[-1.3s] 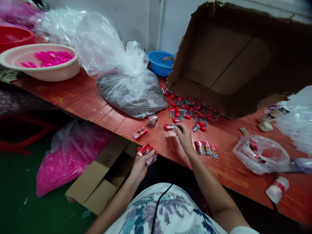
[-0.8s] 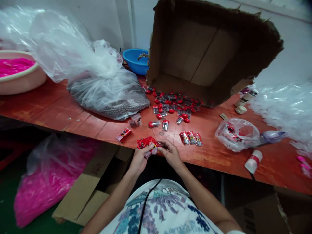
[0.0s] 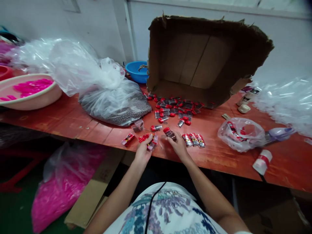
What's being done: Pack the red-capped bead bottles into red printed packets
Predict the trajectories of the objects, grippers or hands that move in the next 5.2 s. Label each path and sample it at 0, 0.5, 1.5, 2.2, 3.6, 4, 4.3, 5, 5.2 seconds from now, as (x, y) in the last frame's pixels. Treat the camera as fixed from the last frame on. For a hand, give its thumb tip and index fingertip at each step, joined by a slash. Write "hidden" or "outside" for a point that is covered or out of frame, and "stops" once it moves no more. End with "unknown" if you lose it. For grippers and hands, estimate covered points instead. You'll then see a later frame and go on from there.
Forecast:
stack of red printed packets: (148, 140) (153, 141) (156, 138) (167, 141) (162, 142) (157, 141) (155, 142) (159, 140) (158, 139)
red-capped bead bottle: (170, 134) (173, 141) (171, 145) (179, 147) (187, 139) stops
red-capped bead bottle: (181, 122) (181, 122) (181, 122) (181, 122) (181, 122) (178, 123) (169, 134) (175, 144) (175, 144)
left hand: (152, 136)/(151, 135) (159, 136)/(157, 136) (170, 143)/(166, 138) (180, 147)/(176, 142) (170, 143)/(167, 140) (161, 139)/(160, 137) (158, 137)/(157, 137) (167, 139)/(165, 137) (172, 142)/(168, 140)
right hand: (170, 138)/(169, 131) (172, 147)/(172, 137) (173, 152)/(172, 142) (181, 152)/(180, 145) (173, 143)/(169, 137) (174, 124)/(178, 121) (168, 135)/(168, 129) (172, 148)/(173, 139) (173, 149)/(174, 142)

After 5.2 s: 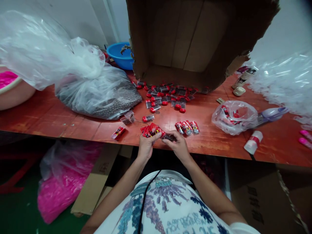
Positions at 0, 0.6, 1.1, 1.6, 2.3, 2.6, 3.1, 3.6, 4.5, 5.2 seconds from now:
stack of red printed packets: (147, 132) (149, 132) (159, 135) (170, 135) (213, 159) (197, 146) (148, 136) (135, 135) (148, 134) (150, 135)
red-capped bead bottle: (166, 135) (165, 138) (171, 132) (178, 132) hidden hidden hidden hidden hidden hidden
red-capped bead bottle: (148, 118) (148, 118) (148, 118) (148, 118) (148, 118) (148, 118) (148, 118) (153, 121) (165, 135) (165, 135)
left hand: (162, 134)/(158, 131) (164, 137)/(161, 131) (168, 137)/(166, 133) (175, 136)/(173, 132) (221, 165)/(220, 159) (207, 150)/(204, 148) (155, 135)/(153, 132) (140, 133)/(138, 131) (153, 130)/(151, 129) (153, 130)/(151, 130)
right hand: (164, 140)/(165, 133) (167, 144)/(165, 134) (175, 138)/(174, 130) (177, 130)/(182, 120) (243, 172)/(242, 167) (208, 156)/(210, 151) (161, 132)/(154, 126) (155, 124)/(151, 120) (167, 139)/(165, 132) (167, 141)/(166, 133)

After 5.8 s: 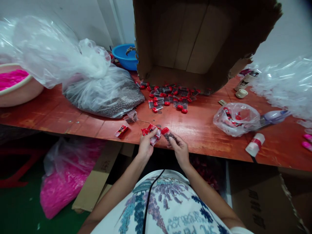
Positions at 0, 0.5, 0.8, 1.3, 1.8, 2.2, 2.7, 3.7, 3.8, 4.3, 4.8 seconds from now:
stack of red printed packets: (151, 133) (149, 132) (148, 132) (151, 133) (153, 132) (154, 132) (154, 134) (139, 132) (140, 132) (144, 133) (143, 130)
red-capped bead bottle: (168, 135) (165, 137) (164, 138) (165, 136) (163, 132) (163, 132) (181, 129) stops
red-capped bead bottle: (157, 109) (157, 109) (157, 109) (157, 109) (157, 109) (157, 109) (157, 109) (157, 116) (157, 119) (158, 132) (157, 132)
left hand: (158, 130)/(154, 129) (157, 128)/(153, 128) (157, 128)/(153, 128) (161, 131)/(158, 129) (166, 135)/(164, 132) (165, 135)/(163, 132) (160, 134)/(158, 129) (142, 127)/(140, 126) (143, 127)/(141, 126) (149, 127)/(148, 127) (156, 131)/(152, 127)
right hand: (170, 139)/(169, 132) (167, 143)/(166, 135) (167, 144)/(165, 136) (170, 140)/(168, 134) (169, 140)/(168, 133) (167, 139)/(166, 132) (182, 132)/(183, 127) (159, 117)/(157, 115) (160, 121)/(158, 118) (160, 136)/(157, 130) (162, 137)/(158, 130)

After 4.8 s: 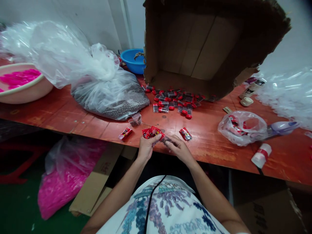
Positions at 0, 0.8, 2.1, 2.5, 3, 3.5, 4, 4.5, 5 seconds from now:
stack of red printed packets: (149, 134) (151, 134) (153, 135) (157, 138) (160, 142) (160, 137) stops
red-capped bead bottle: (163, 137) (166, 141) (165, 138) (166, 138) (175, 136) (182, 136) stops
red-capped bead bottle: hidden (187, 114) (187, 114) (187, 114) (187, 114) (187, 114) (187, 114) (190, 124) (177, 138)
left hand: (162, 136)/(158, 132) (161, 134)/(157, 132) (166, 139)/(163, 134) (168, 142)/(166, 137) (169, 141)/(167, 137) (167, 136)/(165, 133) (166, 132)/(165, 129) (165, 130)/(163, 130) (165, 129)/(163, 129)
right hand: (167, 143)/(163, 135) (171, 144)/(166, 137) (172, 144)/(169, 137) (171, 144)/(171, 135) (180, 142)/(179, 135) (169, 136)/(167, 129) (178, 125)/(173, 118) (192, 125)/(189, 122) (177, 142)/(175, 136)

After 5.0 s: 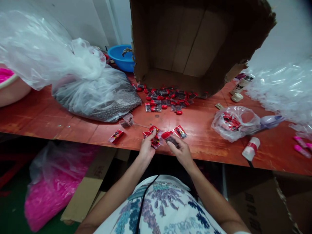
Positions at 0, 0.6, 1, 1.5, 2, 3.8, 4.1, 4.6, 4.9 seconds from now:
stack of red printed packets: (152, 136) (151, 136) (151, 137) (153, 138) (155, 140) (165, 173) (165, 172) (160, 143) (157, 140)
red-capped bead bottle: (170, 138) (167, 139) (166, 139) (167, 140) (165, 141) (174, 161) (178, 156) (168, 139) (164, 136)
left hand: (157, 130)/(156, 130) (160, 133)/(157, 133) (164, 139)/(161, 136) (166, 143)/(163, 137) (165, 140)/(163, 139) (174, 166)/(175, 168) (168, 176)/(172, 170) (171, 145)/(168, 142) (169, 142)/(165, 139)
right hand: (170, 143)/(168, 136) (166, 144)/(166, 135) (167, 145)/(166, 138) (169, 145)/(168, 139) (169, 147)/(166, 138) (181, 169)/(179, 161) (185, 166)/(184, 159) (174, 149)/(174, 142) (169, 145)/(171, 137)

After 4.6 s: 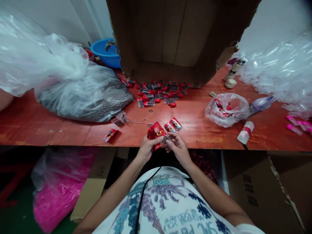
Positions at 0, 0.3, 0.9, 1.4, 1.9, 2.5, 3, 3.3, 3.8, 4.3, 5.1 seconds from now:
stack of red printed packets: (153, 137) (149, 135) (147, 135) (152, 140) (152, 138) (153, 137) (153, 135) (152, 131) (146, 128) (144, 127) (142, 129)
red-capped bead bottle: (161, 132) (157, 130) (157, 127) (158, 129) (161, 132) (187, 126) stops
red-capped bead bottle: (170, 103) (170, 103) (170, 103) (170, 103) (170, 103) (170, 103) (170, 103) (170, 103) (175, 106) (162, 123) (160, 128)
left hand: (163, 138)/(161, 135) (162, 135)/(158, 132) (157, 133)/(155, 131) (160, 136)/(157, 134) (161, 136)/(159, 133) (156, 133)/(155, 130) (155, 133)/(153, 130) (159, 132)/(158, 130) (150, 124)/(149, 123) (149, 122)/(148, 121) (152, 123)/(149, 123)
right hand: (168, 141)/(168, 134) (163, 138)/(164, 130) (164, 136)/(165, 131) (166, 137)/(166, 131) (163, 141)/(164, 127) (188, 127)/(191, 122) (163, 133)/(164, 125) (161, 128)/(155, 120) (176, 106)/(171, 104) (162, 128)/(162, 120) (160, 133)/(159, 126)

